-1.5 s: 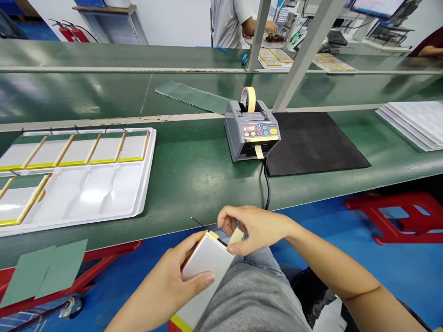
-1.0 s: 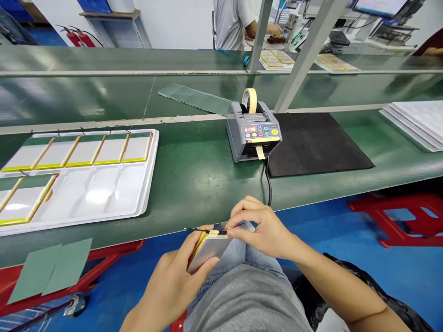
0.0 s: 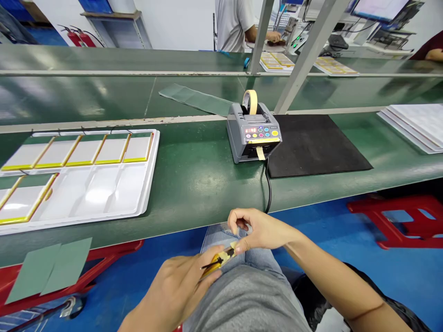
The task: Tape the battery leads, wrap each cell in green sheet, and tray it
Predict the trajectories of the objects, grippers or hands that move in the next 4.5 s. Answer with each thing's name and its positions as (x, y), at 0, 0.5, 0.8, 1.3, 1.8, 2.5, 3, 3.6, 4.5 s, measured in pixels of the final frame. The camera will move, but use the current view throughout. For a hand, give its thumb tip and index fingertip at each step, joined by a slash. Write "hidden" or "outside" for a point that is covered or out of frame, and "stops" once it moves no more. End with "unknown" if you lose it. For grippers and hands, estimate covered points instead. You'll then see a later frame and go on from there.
silver battery cell with yellow edges: (219, 261) (176, 278) (120, 320) outside outside outside (109, 307) (133, 303) (49, 204)
small green sheet: (67, 265) (67, 265) (67, 265) (67, 265) (65, 273) (73, 310) (146, 289) (152, 258) (66, 181)
small strip of beige tape: (234, 247) (190, 241) (136, 270) hidden hidden hidden hidden hidden hidden
left hand: (211, 270)/(219, 247) (184, 266)/(173, 243) (124, 297)/(134, 278) (56, 306)/(71, 290) (50, 304)/(57, 303) outside/(60, 317) (122, 309)/(100, 257) (139, 258)/(166, 242) (52, 181)/(46, 180)
right hand: (231, 254)/(234, 239) (187, 261)/(190, 246) (128, 298)/(142, 270) (56, 304)/(84, 275) (53, 289)/(77, 281) (42, 310)/(63, 287) (95, 298)/(130, 283) (151, 276)/(108, 251) (195, 203)/(192, 202)

